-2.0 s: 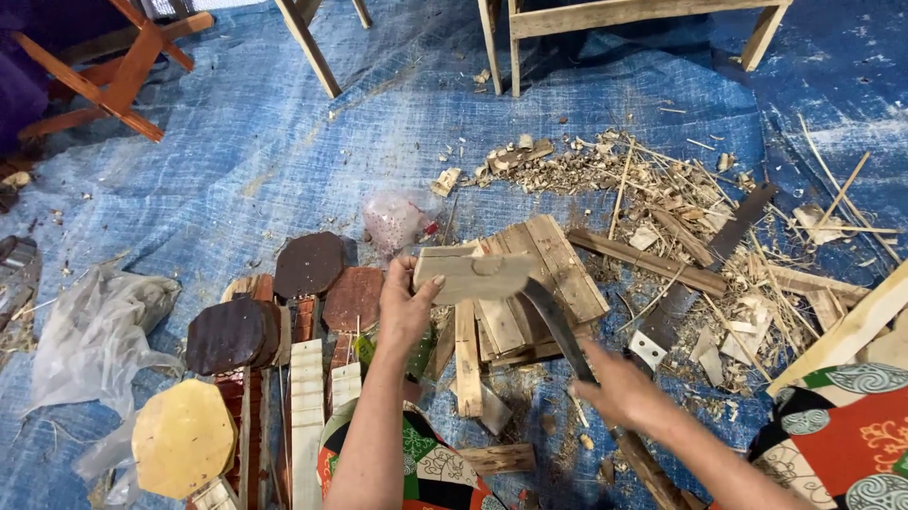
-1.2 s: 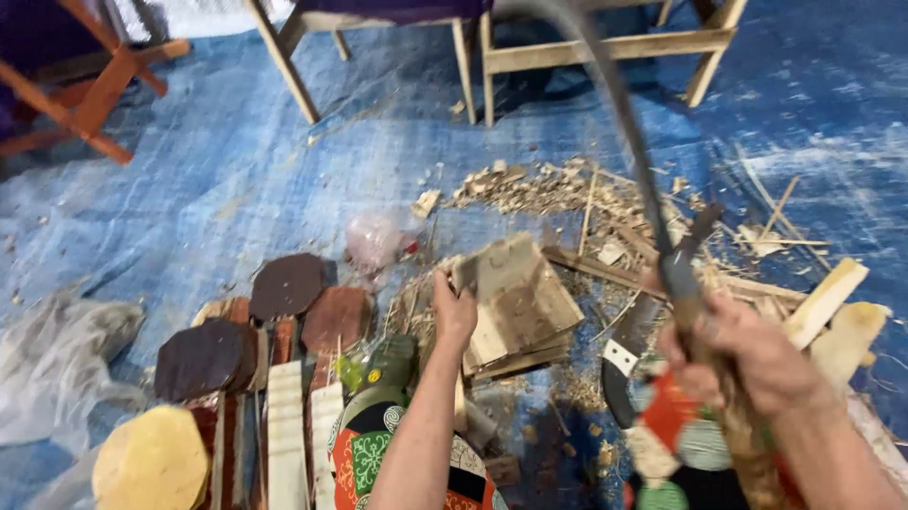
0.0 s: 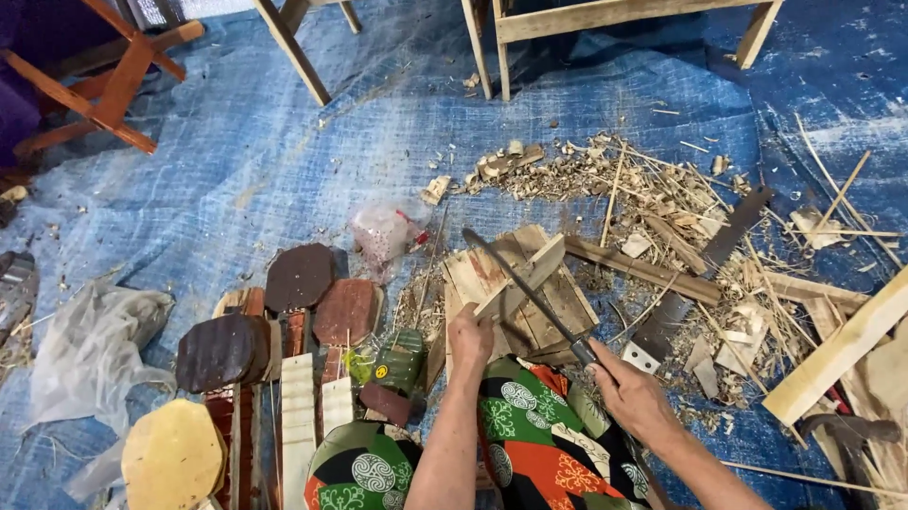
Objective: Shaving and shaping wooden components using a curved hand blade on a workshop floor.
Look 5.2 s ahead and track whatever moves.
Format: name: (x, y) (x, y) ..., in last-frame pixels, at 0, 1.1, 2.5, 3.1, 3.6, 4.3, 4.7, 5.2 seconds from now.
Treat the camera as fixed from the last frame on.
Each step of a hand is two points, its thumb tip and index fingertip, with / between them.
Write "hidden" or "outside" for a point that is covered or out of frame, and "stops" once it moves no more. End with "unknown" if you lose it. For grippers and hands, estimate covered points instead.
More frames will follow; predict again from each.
curved billhook with wooden handle: (579, 347) (573, 340) (553, 312) (603, 201) (627, 303) (583, 338) (576, 325) (568, 332)
pale flat wooden workpiece: (521, 280) (525, 278) (515, 277) (502, 277) (519, 281) stops
right hand: (597, 371)/(593, 338) (582, 352)/(579, 342) (558, 324)/(558, 301) (604, 236)/(622, 192) (628, 327)/(632, 288) (588, 355)/(583, 331) (582, 335)/(574, 308) (572, 332)/(569, 320)

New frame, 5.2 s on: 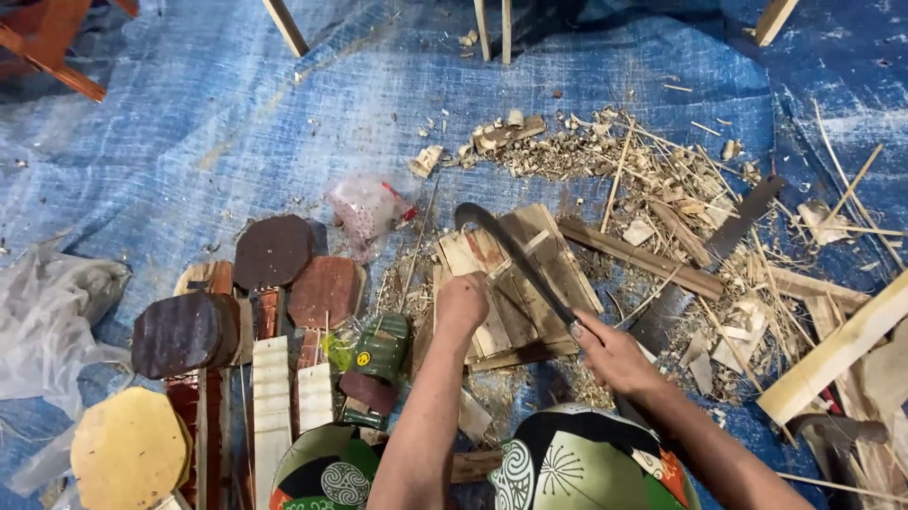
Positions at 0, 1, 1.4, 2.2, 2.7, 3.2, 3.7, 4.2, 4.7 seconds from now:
curved billhook with wooden handle: (573, 324) (649, 297) (649, 302) stops
pale flat wooden workpiece: (516, 256) (493, 245) (338, 203) (380, 216) (408, 219) (449, 243) (529, 249) (581, 308) (587, 310)
left hand: (473, 292)/(479, 287) (476, 288)/(468, 282) (364, 250)/(353, 239) (383, 273)/(378, 265) (402, 278)/(391, 264) (446, 287)/(432, 266) (550, 280)/(525, 259) (529, 305)/(524, 287) (564, 308)/(555, 288)
right hand: (578, 325)/(574, 310) (631, 305)/(644, 280) (610, 293)/(623, 277) (587, 307)/(602, 309) (559, 304)/(583, 312) (559, 309)/(572, 285) (532, 336)/(540, 285) (645, 331)/(650, 310) (672, 369)/(690, 350)

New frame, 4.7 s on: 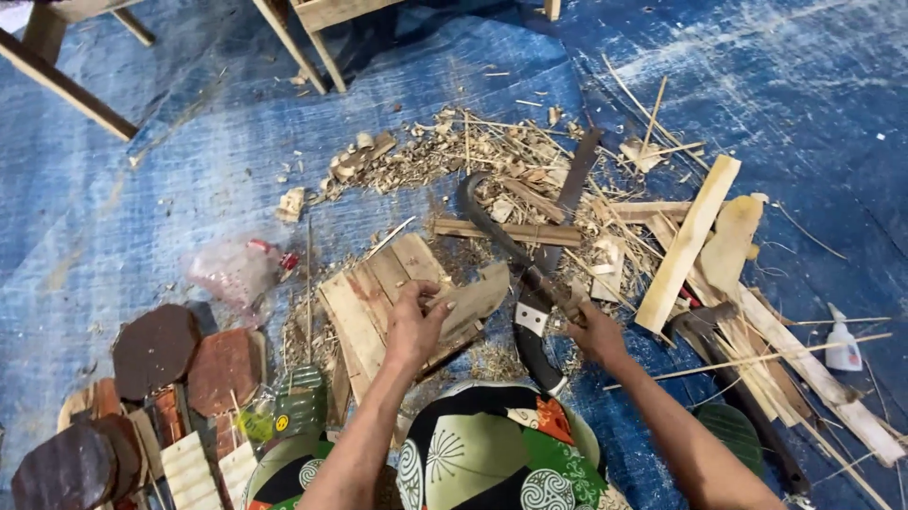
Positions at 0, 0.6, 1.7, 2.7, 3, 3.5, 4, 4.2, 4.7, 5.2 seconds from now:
curved billhook with wooden handle: (533, 276) (562, 309) (685, 144) (623, 210) (530, 258) (369, 321) (376, 336) (413, 334) (389, 333) (465, 295)
pale flat wooden workpiece: (471, 300) (508, 287) (509, 274) (551, 239) (604, 226) (424, 229) (423, 250) (458, 255) (484, 274) (541, 287)
left hand: (449, 306)/(438, 290) (491, 290)/(481, 269) (497, 298)/(488, 286) (497, 267)/(507, 251) (543, 283)/(540, 231) (347, 306)/(347, 310) (359, 312)/(356, 324) (400, 315)/(388, 315) (437, 327)/(437, 322) (502, 312)/(491, 314)
right hand: (569, 324)/(579, 302) (591, 363)/(596, 372) (689, 239)/(654, 246) (630, 303)/(647, 253) (552, 317)/(582, 265) (614, 426)/(617, 427) outside outside (665, 420)/(666, 411) (531, 373)/(529, 334)

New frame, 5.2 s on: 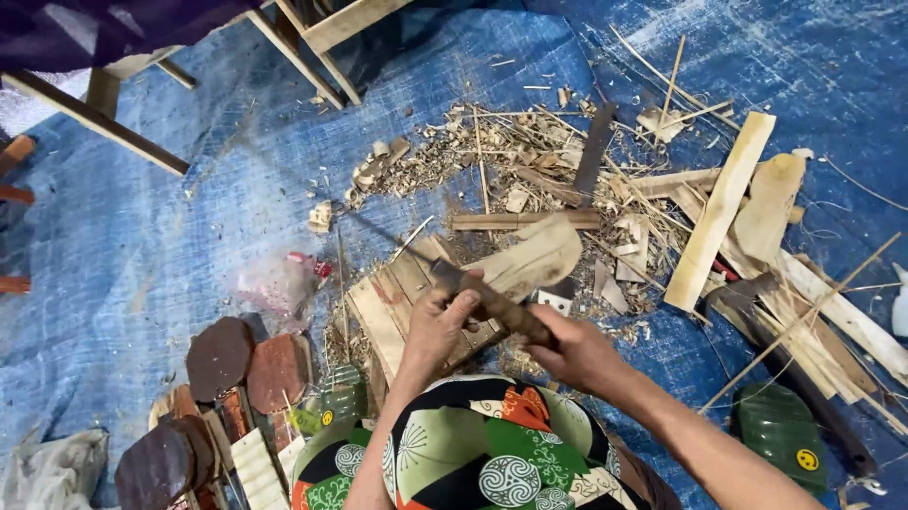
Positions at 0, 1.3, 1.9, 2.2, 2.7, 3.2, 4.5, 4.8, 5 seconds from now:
curved billhook with wooden handle: (451, 279) (546, 304) (557, 291) (556, 316) (597, 287) (572, 304) (581, 297) (557, 316) (551, 307)
pale flat wooden workpiece: (522, 264) (481, 265) (486, 263) (486, 269) (504, 237) (513, 264) (508, 268) (497, 272) (512, 270)
left hand: (484, 292)/(476, 295) (475, 270)/(451, 239) (467, 277)/(468, 281) (474, 273)/(481, 268) (489, 291)/(505, 263) (490, 281)/(495, 269) (484, 288)/(482, 293) (488, 285)/(479, 282) (492, 288)/(479, 293)
right hand: (526, 350)/(520, 312) (590, 390)/(603, 386) (593, 370)/(601, 363) (597, 397)/(608, 392) (621, 374)/(640, 383) (613, 393)/(632, 397) (608, 384)/(620, 383) (612, 412)/(613, 406) (602, 397)/(613, 396)

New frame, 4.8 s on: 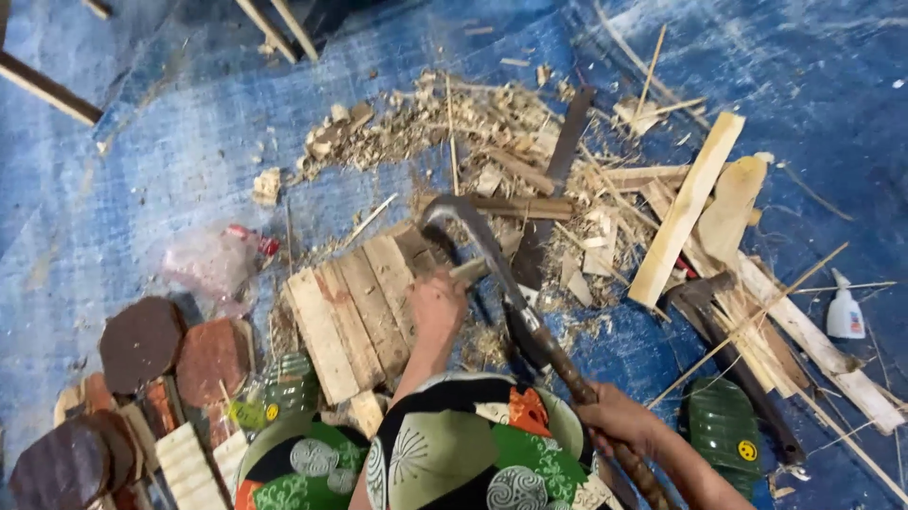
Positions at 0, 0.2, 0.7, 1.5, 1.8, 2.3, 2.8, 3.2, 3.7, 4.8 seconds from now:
curved billhook with wooden handle: (529, 319) (524, 310) (524, 321) (530, 318) (568, 294) (534, 328) (542, 325) (541, 332) (551, 316) (541, 322)
pale flat wooden workpiece: (470, 271) (485, 269) (487, 264) (488, 265) (488, 264) (488, 268) (484, 260) (490, 265) stops
left hand: (460, 284)/(449, 279) (463, 288)/(450, 291) (457, 282)/(447, 283) (462, 285)/(466, 288) (452, 279)/(456, 278) (462, 285)/(462, 294) (459, 288)/(458, 287) (474, 287)/(466, 282) (475, 286)/(476, 275) (477, 291)/(464, 276)
right hand: (578, 419)/(580, 413) (570, 405)/(581, 404) (570, 398)/(575, 395) (572, 401)/(583, 402) (579, 387)/(590, 385) (580, 419)/(582, 414) (585, 404)/(596, 403) (580, 426)/(585, 424) (583, 405)/(588, 405) (575, 404)/(581, 405)

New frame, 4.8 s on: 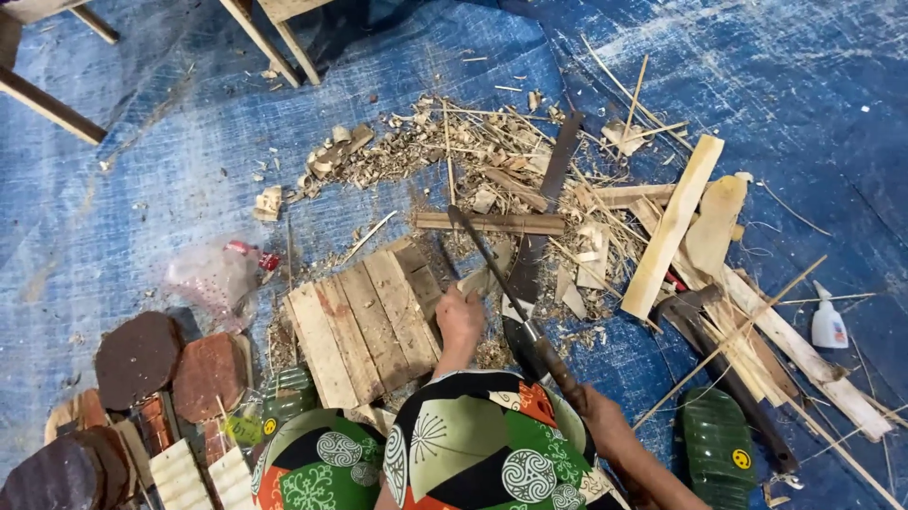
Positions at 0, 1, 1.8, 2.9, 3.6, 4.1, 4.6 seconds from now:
curved billhook with wooden handle: (532, 330) (533, 331) (534, 330) (533, 329) (537, 329) (540, 295) (530, 325)
left hand: (469, 299)/(457, 286) (471, 294)/(464, 288) (474, 301)/(472, 289) (471, 294)/(465, 294) (489, 288)/(485, 270) (468, 301)/(465, 285) (482, 293)/(478, 278)
right hand: (567, 410)/(573, 411) (574, 410)/(588, 411) (582, 401)/(593, 398) (581, 404)/(594, 398) (570, 403)/(579, 402) (565, 389)/(573, 377) (574, 412)/(580, 403)

